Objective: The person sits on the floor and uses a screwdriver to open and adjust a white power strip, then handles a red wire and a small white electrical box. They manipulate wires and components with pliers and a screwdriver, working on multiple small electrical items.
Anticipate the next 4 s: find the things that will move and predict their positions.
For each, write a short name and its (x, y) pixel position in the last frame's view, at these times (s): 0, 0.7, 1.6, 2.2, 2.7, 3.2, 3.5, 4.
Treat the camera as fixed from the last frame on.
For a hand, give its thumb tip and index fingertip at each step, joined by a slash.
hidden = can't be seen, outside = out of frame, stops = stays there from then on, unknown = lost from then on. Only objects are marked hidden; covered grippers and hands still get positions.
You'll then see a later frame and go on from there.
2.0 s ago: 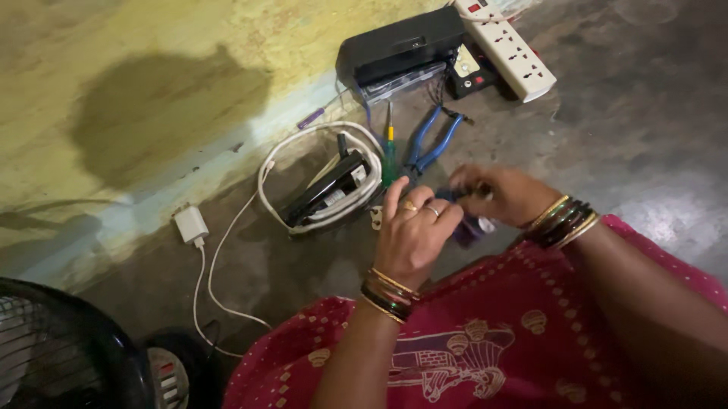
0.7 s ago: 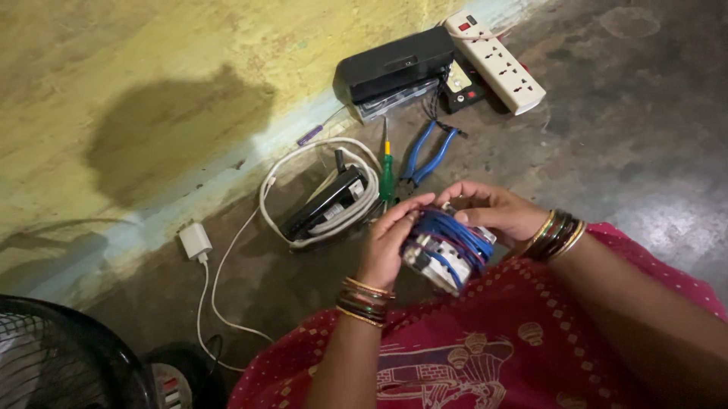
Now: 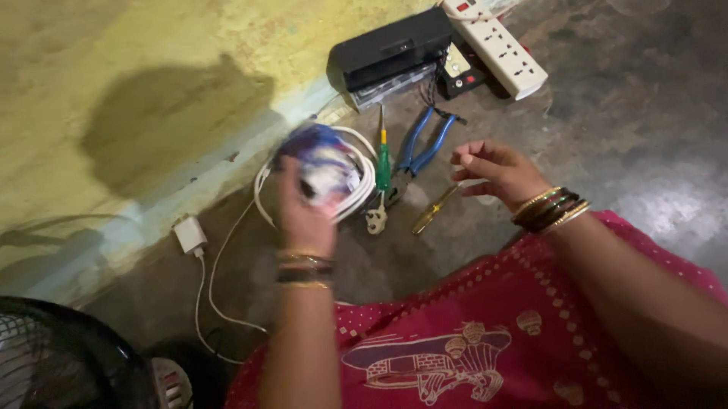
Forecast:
small white electrical box wrapped in blue and red wire: (320, 166) (233, 195) (248, 217) stops
black electric iron with white cord: (325, 196) (325, 196) (348, 217) (349, 224) (341, 220) (349, 226) (355, 225) (358, 221)
left hand: (340, 184)/(296, 155) (218, 183)/(167, 195) (386, 222)/(375, 211) (360, 226)/(359, 226) (282, 227)/(292, 234) (237, 224)/(248, 220) (300, 217)/(317, 226) (377, 224)/(344, 208)
right hand: (467, 158)/(459, 155) (447, 201)/(447, 185) (442, 220)/(439, 203) (445, 224)/(438, 207) (452, 226)/(443, 206) (450, 228)/(443, 208) (442, 229)/(434, 211) (444, 235)/(432, 216)

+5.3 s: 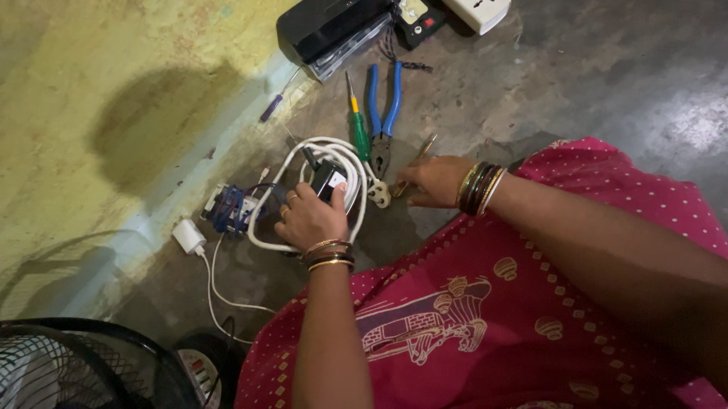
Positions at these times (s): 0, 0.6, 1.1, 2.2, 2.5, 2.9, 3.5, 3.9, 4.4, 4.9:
black electric iron with white cord: (322, 198) (326, 194) (323, 208) (331, 211) (332, 209) (355, 199) stops
amber tester screwdriver: (411, 172) (411, 172) (411, 172) (421, 171) (420, 165) (407, 168) (377, 174) (365, 176) stops
left hand: (342, 186)/(305, 192) (366, 205)/(335, 182) (345, 211)/(342, 207) (304, 204)/(306, 190) (327, 223)/(317, 187) (336, 215)/(323, 175) (338, 207)/(321, 171) stops
right hand: (411, 204)/(401, 185) (414, 205)/(402, 185) (413, 205)/(402, 184) (422, 166)/(421, 157) (416, 183)/(407, 167) (428, 154)/(434, 138) (392, 181)/(381, 163) (384, 185)/(372, 172) (393, 182)/(369, 173) (394, 189)/(365, 171)

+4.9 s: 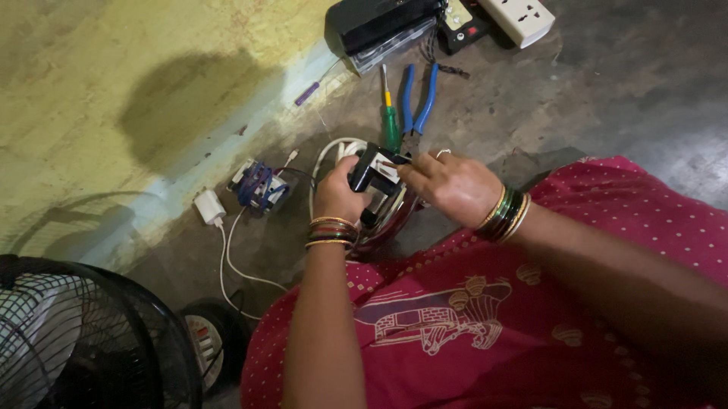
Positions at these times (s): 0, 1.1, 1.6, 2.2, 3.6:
right hand: (428, 185)/(401, 164) (415, 167)/(427, 175) (419, 172)/(409, 161) (411, 174)/(416, 161) (420, 174)/(411, 162)

